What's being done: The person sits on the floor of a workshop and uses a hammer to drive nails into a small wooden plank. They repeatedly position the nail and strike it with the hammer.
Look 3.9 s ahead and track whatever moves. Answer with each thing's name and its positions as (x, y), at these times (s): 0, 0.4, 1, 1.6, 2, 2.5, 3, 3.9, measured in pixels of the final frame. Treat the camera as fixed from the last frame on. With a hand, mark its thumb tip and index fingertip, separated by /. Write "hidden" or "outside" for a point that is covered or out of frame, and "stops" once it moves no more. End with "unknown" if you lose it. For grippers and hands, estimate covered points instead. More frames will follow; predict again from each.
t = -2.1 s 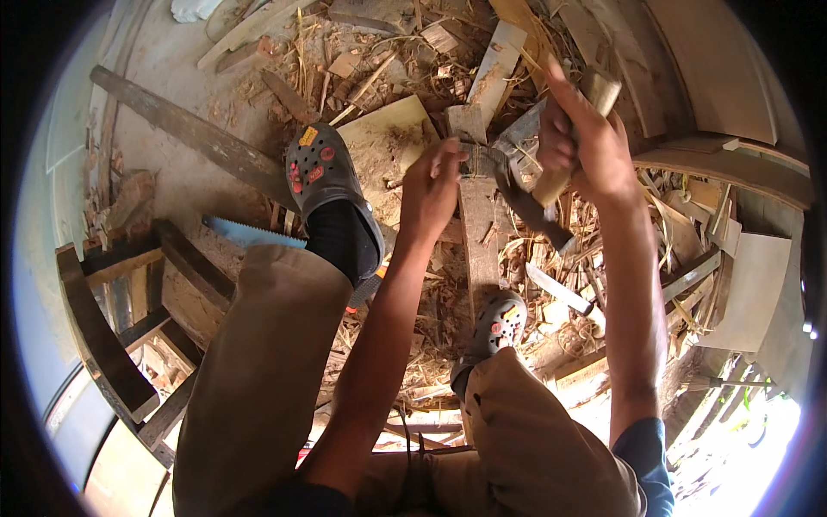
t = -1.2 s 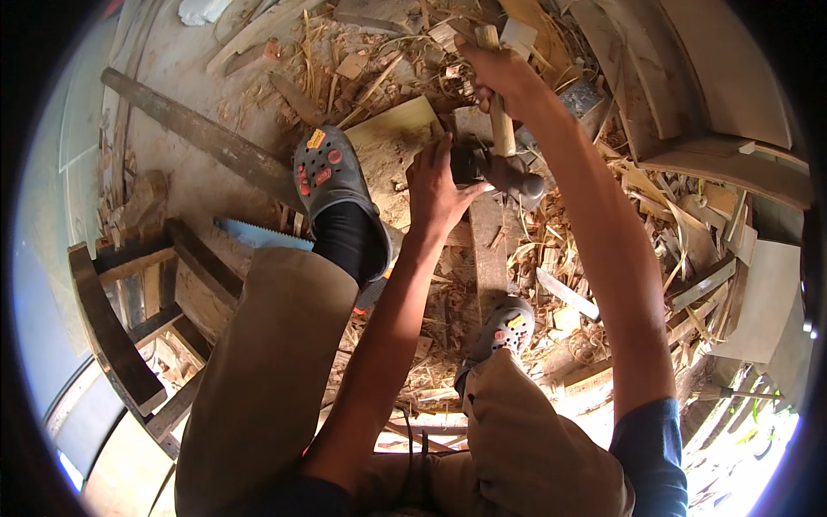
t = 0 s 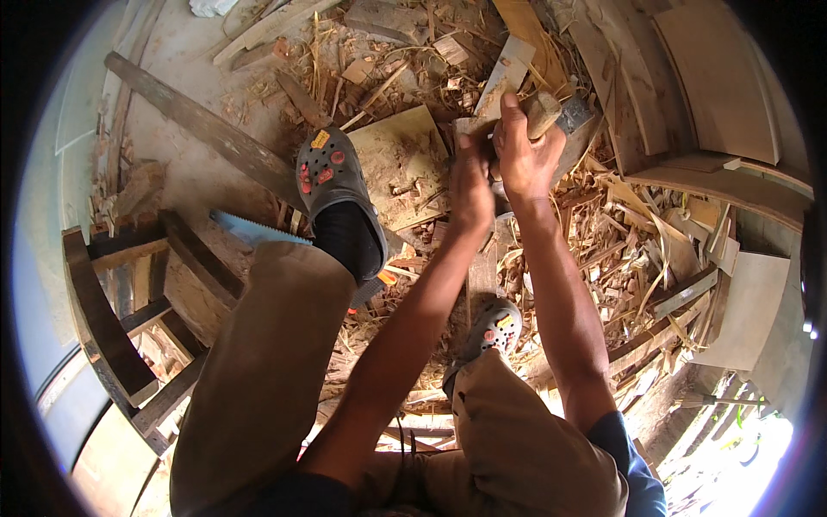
claw hammer with wooden handle: (532, 123) (503, 147) (490, 143) (521, 150) (491, 145) (498, 164) (543, 123) (557, 203)
left hand: (459, 137)/(493, 123) (446, 160)/(444, 151) (439, 156)/(438, 138) (410, 164)/(416, 131) (408, 173)/(426, 159) (420, 154)/(442, 143) (484, 117)/(511, 118) (507, 207)/(474, 176)
right hand: (506, 95)/(502, 123) (505, 38)/(499, 91) (503, 35)/(479, 75) (568, 95)/(523, 133) (501, 39)/(488, 98) (505, 97)/(495, 135) (508, 105)/(502, 106) (575, 143)/(573, 159)

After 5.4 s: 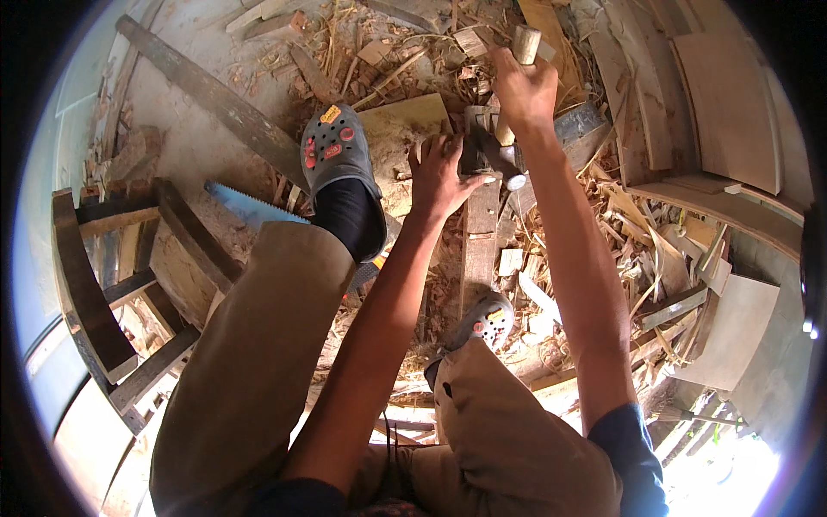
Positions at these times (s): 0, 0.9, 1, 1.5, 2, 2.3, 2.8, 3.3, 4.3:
claw hammer with wooden handle: (507, 132) (518, 141) (514, 136) (575, 339) (540, 282) (532, 283) (650, 135) (574, 114) (566, 209)
left hand: (488, 182)/(460, 134) (469, 151)/(449, 121) (449, 104)/(465, 94) (559, 286)/(577, 287) (477, 174)/(446, 136) (483, 165)/(453, 121) (479, 170)/(454, 126) (482, 174)/(454, 129) (486, 176)/(461, 133)
right hand: (495, 49)/(499, 69) (584, 80)/(525, 114) (555, 48)/(517, 86) (598, 338)/(571, 344) (567, 293)/(560, 275) (537, 308)/(531, 300) (616, 173)/(597, 169) (554, 162)/(536, 186) (539, 254)/(556, 207)

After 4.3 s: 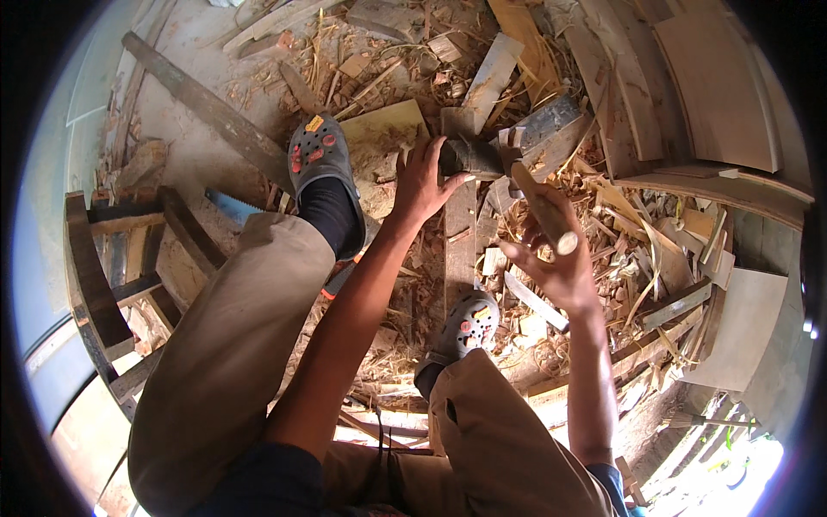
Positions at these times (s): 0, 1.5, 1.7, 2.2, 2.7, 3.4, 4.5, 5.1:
claw hammer with wooden handle: (535, 196) (470, 99) (474, 93) (480, 103) (477, 116) (484, 118) (470, 112) (467, 108)
short dark wooden block: (469, 158) (470, 162) (472, 157) (450, 156) (467, 159) hidden (442, 159) (458, 158)
left hand: (469, 177)/(442, 136) (477, 183)/(443, 142) (476, 180)/(441, 139) (415, 118)/(424, 110) (459, 14)/(495, 53) (472, 64)/(484, 63) (455, 173)/(437, 144) (477, 182)/(436, 134)
right hand: (508, 242)/(527, 196) (447, 77)/(457, 95) (451, 74)/(462, 91) (460, 85)/(467, 99) (512, 85)/(480, 81) (484, 48)/(465, 72) (441, 25)/(450, 45) (445, 17)/(448, 31)

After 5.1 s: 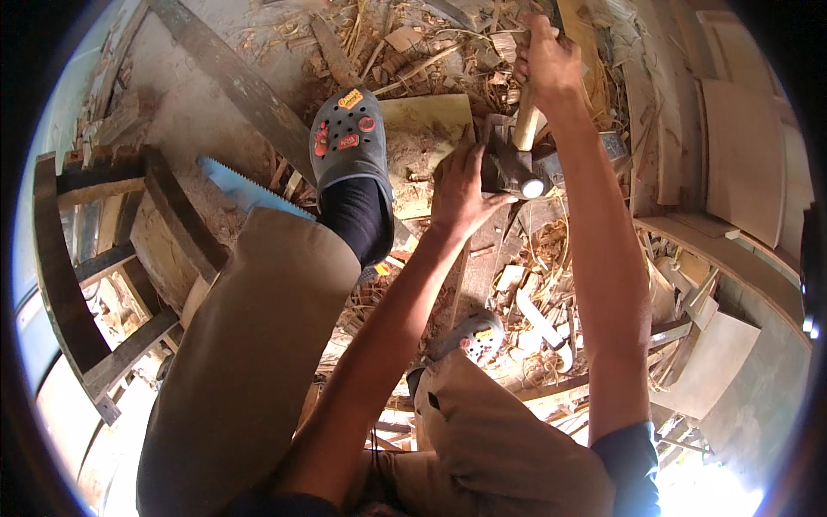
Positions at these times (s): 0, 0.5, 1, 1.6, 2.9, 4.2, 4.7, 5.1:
claw hammer with wooden handle: (526, 125) (562, 148) (554, 163) (630, 334) (543, 325) (541, 322) (534, 317) (548, 327)
short dark wooden block: (500, 173) hidden hidden (545, 207) (522, 181) (529, 216) stops
left hand: (509, 200)/(481, 140) (525, 107)/(542, 106) (523, 125)/(518, 120) (597, 236)/(578, 261) (496, 191)/(486, 143) (490, 189)/(470, 169) (492, 157)/(469, 147) (516, 159)/(484, 154)
right hand: (532, 23)/(527, 37) (581, 66)/(560, 77) (575, 98)/(549, 130) (664, 338)/(629, 334) (531, 327)/(529, 326) (530, 325)/(524, 334) (522, 322)/(518, 330) (543, 328)/(535, 337)

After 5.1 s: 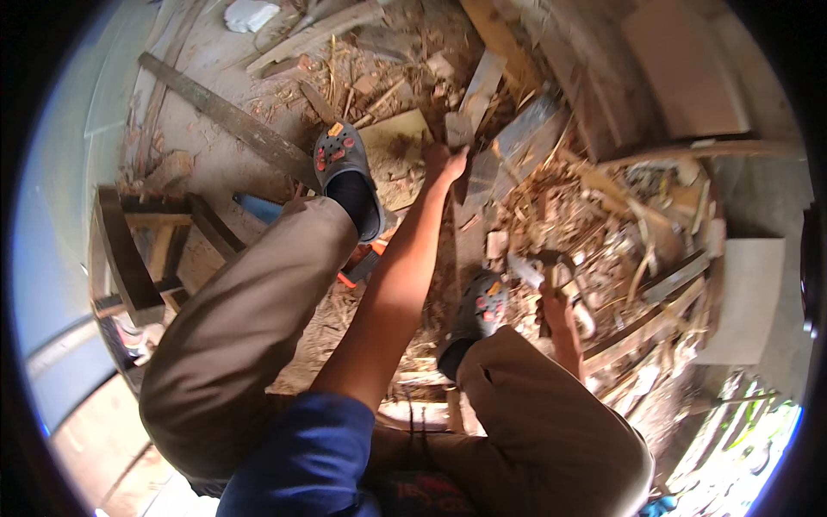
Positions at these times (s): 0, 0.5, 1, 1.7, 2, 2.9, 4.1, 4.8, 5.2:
claw hammer with wooden handle: (549, 284) (623, 297) (713, 314) (682, 345) (580, 328) hidden hidden (448, 314) (448, 314)
light wooden plank: (468, 233) (437, 265) (404, 382) (396, 357) (414, 317) (380, 323) (421, 264) (442, 243) (448, 260)
long dark wooden beam: (239, 123) (239, 123) (239, 123) (239, 123) (239, 123) (239, 123) (264, 136) (288, 145) (295, 154)
left hand: (469, 146)/(446, 154) (433, 143)/(398, 150) (423, 214)/(345, 198) (411, 223)/(341, 207) (411, 213)/(350, 198) (353, 246)/(346, 227) (346, 209)/(350, 171) (377, 226)/(383, 187) (398, 245)/(401, 209)
right hand: (544, 286)/(540, 298) (623, 327)/(613, 338) (700, 296)/(689, 302) (714, 346)/(657, 306) (577, 328)/(556, 317) (395, 282)/(409, 279) (419, 261)/(443, 253) (448, 236)/(462, 235) (444, 248)/(473, 239)

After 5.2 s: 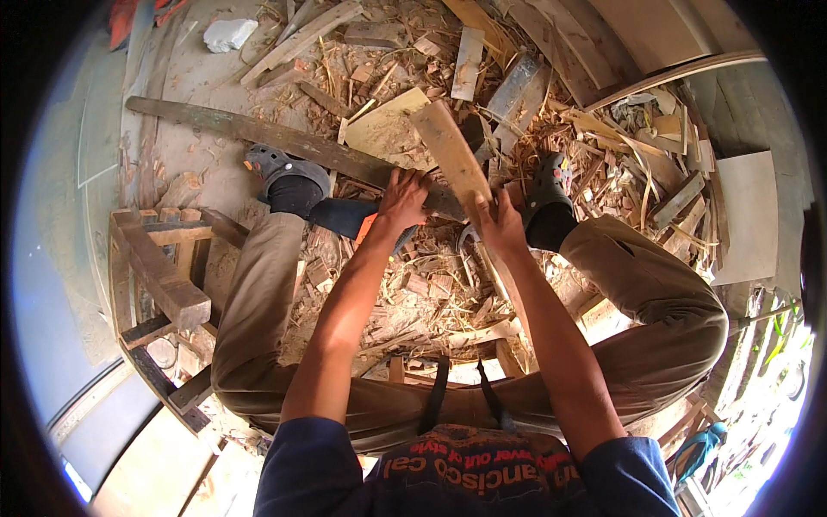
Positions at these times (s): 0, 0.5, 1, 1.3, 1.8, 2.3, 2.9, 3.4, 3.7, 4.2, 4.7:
claw hammer with wooden handle: (487, 262) (486, 247) (485, 235) (485, 229) (484, 230) (502, 227) (507, 234) (390, 314) (346, 444) hidden hidden
light wooden plank: (481, 207) (463, 215) (461, 219) (460, 251) (451, 248) (468, 239) (474, 237) (437, 230) stops
long dark wooden beam: (310, 146) (290, 135) (290, 135) (290, 135) (290, 135) (290, 135) (290, 135) (290, 135) (290, 135) (290, 135) hidden
left hand: (426, 210)/(424, 176) (410, 231)/(397, 212) (406, 235)/(396, 222) (436, 220)/(415, 216) (443, 217)/(429, 216) (461, 209)/(454, 206) (465, 213)/(452, 221) (336, 257)/(333, 254) (283, 414)/(277, 406) (308, 451)/(310, 451) (308, 443)/(314, 444)
right hand: (475, 198)/(496, 190) (455, 200)/(476, 188) (449, 224)/(470, 198) (483, 241)/(493, 232) (480, 245)/(486, 241) (503, 229)/(512, 218) (515, 220)/(528, 223) (420, 269)/(423, 250) (340, 281)/(342, 260) (303, 445)/(307, 439) (321, 431)/(324, 423)

